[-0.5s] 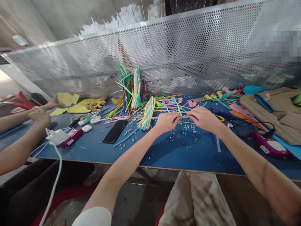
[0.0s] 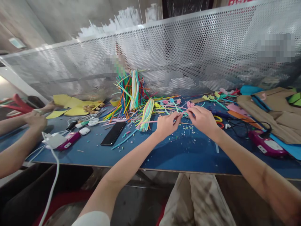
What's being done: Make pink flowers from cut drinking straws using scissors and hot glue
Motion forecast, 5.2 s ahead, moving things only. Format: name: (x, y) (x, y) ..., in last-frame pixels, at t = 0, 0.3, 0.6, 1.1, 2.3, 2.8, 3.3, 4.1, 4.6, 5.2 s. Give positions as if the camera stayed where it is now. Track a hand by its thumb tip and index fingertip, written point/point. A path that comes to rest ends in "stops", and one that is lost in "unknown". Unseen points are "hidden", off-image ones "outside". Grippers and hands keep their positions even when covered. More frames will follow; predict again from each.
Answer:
right hand: (189, 113)/(187, 112) (188, 114)/(187, 114) (189, 116)/(184, 113) (187, 115)/(184, 114) (186, 117)/(184, 117) (186, 119)/(185, 119) (189, 114)/(186, 114) (189, 114)/(189, 116) stops

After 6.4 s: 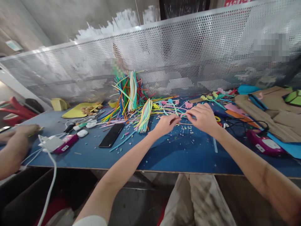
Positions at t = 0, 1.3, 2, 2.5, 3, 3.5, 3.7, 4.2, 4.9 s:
pink straw on thin stem: (183, 116) (181, 120) (182, 116) (182, 118) (180, 119) (181, 116) (182, 115) (182, 115) (177, 110)
left hand: (179, 119)/(180, 121) (180, 121)/(179, 124) (181, 120)/(180, 124) (180, 120)/(181, 123) (179, 121)/(179, 121) (180, 120)/(179, 117) (179, 118)/(179, 117) (180, 118)/(181, 116) (170, 110)/(171, 108)
right hand: (188, 114)/(187, 115) (187, 121)/(185, 120) (185, 116)/(184, 116) (185, 119)/(185, 120) (183, 121)/(183, 122) (185, 118)/(182, 117) (189, 115)/(185, 114) (188, 117)/(183, 117) (186, 123)/(180, 121)

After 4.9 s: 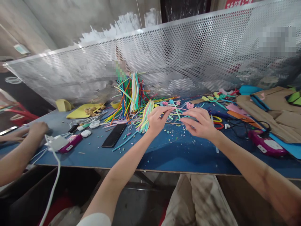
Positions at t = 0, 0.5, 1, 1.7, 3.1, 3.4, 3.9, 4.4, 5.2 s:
pink straw on thin stem: (178, 110) (179, 109) (196, 114) (195, 103) (195, 119) (197, 124) (197, 125) (197, 126) (199, 112)
left hand: (171, 111)/(172, 108) (176, 111)/(175, 109) (179, 115)/(180, 113) (182, 119)/(181, 118) (183, 120)/(182, 120) (183, 121)/(182, 122) (183, 123)/(181, 124) (185, 126)/(182, 127) (181, 121)/(179, 119)
right hand: (187, 124)/(181, 121) (180, 116)/(176, 109) (182, 117)/(181, 117) (186, 115)/(183, 115) (184, 119)/(183, 119) (184, 120)/(182, 119) (184, 121)/(183, 120) (184, 125)/(184, 123) (186, 117)/(186, 117)

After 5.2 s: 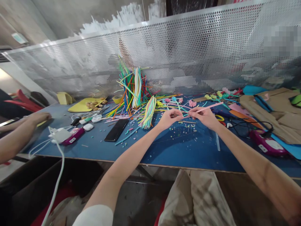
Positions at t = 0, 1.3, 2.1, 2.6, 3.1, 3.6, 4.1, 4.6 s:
pink straw on thin stem: (203, 109) (196, 91) (181, 92) (205, 94) (192, 106) (182, 97) (183, 94) (182, 92)
red and yellow scissors: (220, 120) (220, 120) (220, 120) (220, 120) (220, 120) (207, 120) (208, 120) (210, 110)
left hand: (184, 118)/(182, 116) (181, 115)/(181, 115) (182, 114)/(183, 113) (184, 116)/(184, 115) (181, 113)/(182, 111) (172, 105)/(173, 103) (171, 105)/(172, 105) (170, 104)/(170, 103)
right hand: (190, 114)/(189, 114) (191, 112)/(189, 112) (192, 112)/(187, 111) (187, 115)/(187, 115) (207, 98)/(201, 100) (209, 119)/(208, 117) (213, 122)/(211, 119) (208, 114)/(213, 114)

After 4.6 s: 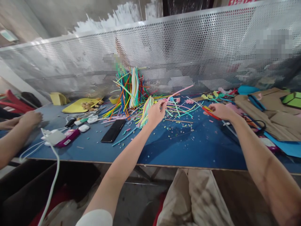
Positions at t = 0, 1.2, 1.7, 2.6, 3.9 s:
pink straw on thin stem: (179, 92) (176, 105) (173, 106) (184, 113) (187, 111)
red and yellow scissors: (206, 109) (187, 118) (194, 121) stops
left hand: (167, 104)/(167, 103) (174, 109)/(175, 108) (173, 109)/(175, 107) (182, 117)/(185, 114) (183, 115)/(182, 112)
right hand: (204, 114)/(210, 114) (182, 122)/(187, 123) (194, 122)/(197, 119) (188, 113)/(185, 114) (189, 111)/(189, 112)

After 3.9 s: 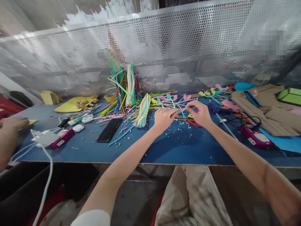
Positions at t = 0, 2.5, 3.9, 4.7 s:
pink straw on thin stem: (183, 109) (167, 82) (169, 77) (174, 95)
pink fringed straw flower: hidden (212, 61) (179, 72) (175, 76)
left hand: (179, 113)/(179, 110) (168, 104)/(170, 102) (167, 101)/(170, 100) (173, 107)/(174, 104)
right hand: (186, 109)/(186, 110) (212, 60)/(211, 57) (180, 74)/(180, 57) (174, 84)/(173, 82)

